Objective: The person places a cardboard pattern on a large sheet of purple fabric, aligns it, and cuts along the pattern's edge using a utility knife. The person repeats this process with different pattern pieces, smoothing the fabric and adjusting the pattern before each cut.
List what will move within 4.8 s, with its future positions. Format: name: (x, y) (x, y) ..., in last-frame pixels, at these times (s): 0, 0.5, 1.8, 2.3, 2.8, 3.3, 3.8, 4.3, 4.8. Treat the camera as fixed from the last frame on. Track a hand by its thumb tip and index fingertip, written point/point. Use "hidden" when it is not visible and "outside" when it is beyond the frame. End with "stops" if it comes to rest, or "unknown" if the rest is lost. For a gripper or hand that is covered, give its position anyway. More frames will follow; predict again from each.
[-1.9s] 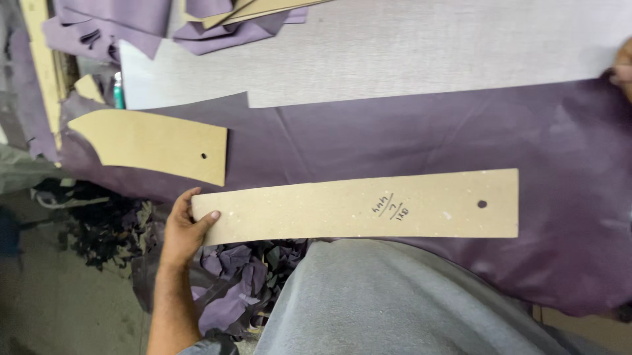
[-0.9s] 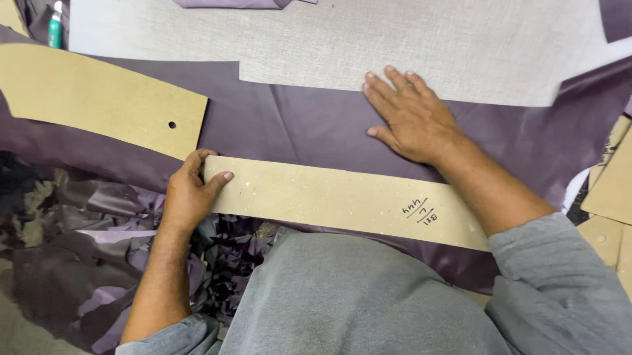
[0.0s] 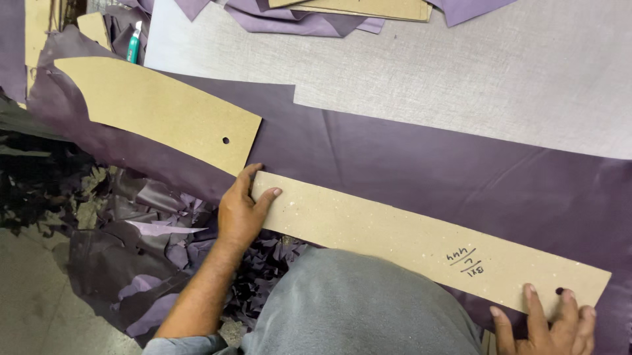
long rectangular cardboard pattern: (420, 247) (452, 199) (424, 180) (451, 187) (443, 182) (442, 185) (436, 179) (396, 164) (420, 175)
left hand: (278, 192)/(258, 166) (309, 145)/(300, 123) (297, 115)/(287, 101) (306, 128)/(300, 112) (299, 129)/(280, 105) (300, 128)/(283, 108) (304, 136)/(288, 102) (298, 130)/(276, 96) (307, 124)/(289, 98)
right hand: (490, 310)/(531, 289) (525, 262)/(565, 256) (515, 248)/(557, 235) (509, 250)/(559, 240) (514, 240)/(558, 234) (508, 246)/(550, 240) (531, 249)/(581, 241) (461, 329)/(456, 294) (516, 287)/(540, 274)

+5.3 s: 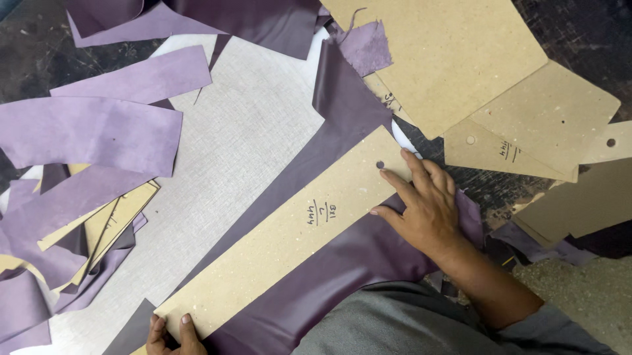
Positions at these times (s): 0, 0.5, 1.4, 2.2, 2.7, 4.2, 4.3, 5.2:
long rectangular cardboard pattern: (283, 240) (285, 225) (273, 237) stops
left hand: (180, 308)/(154, 312) (175, 308)/(145, 310) (207, 301)/(184, 293) (207, 305)/(195, 300) (199, 311)/(185, 306) outside outside unknown
right hand: (373, 215)/(384, 173) (373, 194)/(391, 154) (415, 153)/(431, 149) (348, 198)/(367, 140) (352, 190)/(370, 130) (344, 198)/(363, 177) (353, 192)/(372, 175) (348, 192)/(370, 128)

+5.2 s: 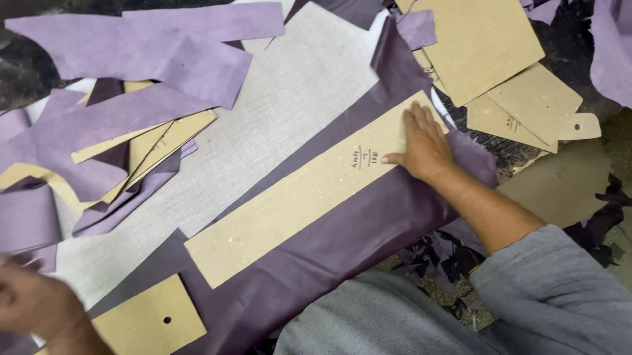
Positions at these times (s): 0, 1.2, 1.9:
teal utility knife: hidden (413, 85) (372, 50)
right hand: (382, 161)/(409, 107) (370, 175)/(385, 140) (368, 177)/(387, 136)

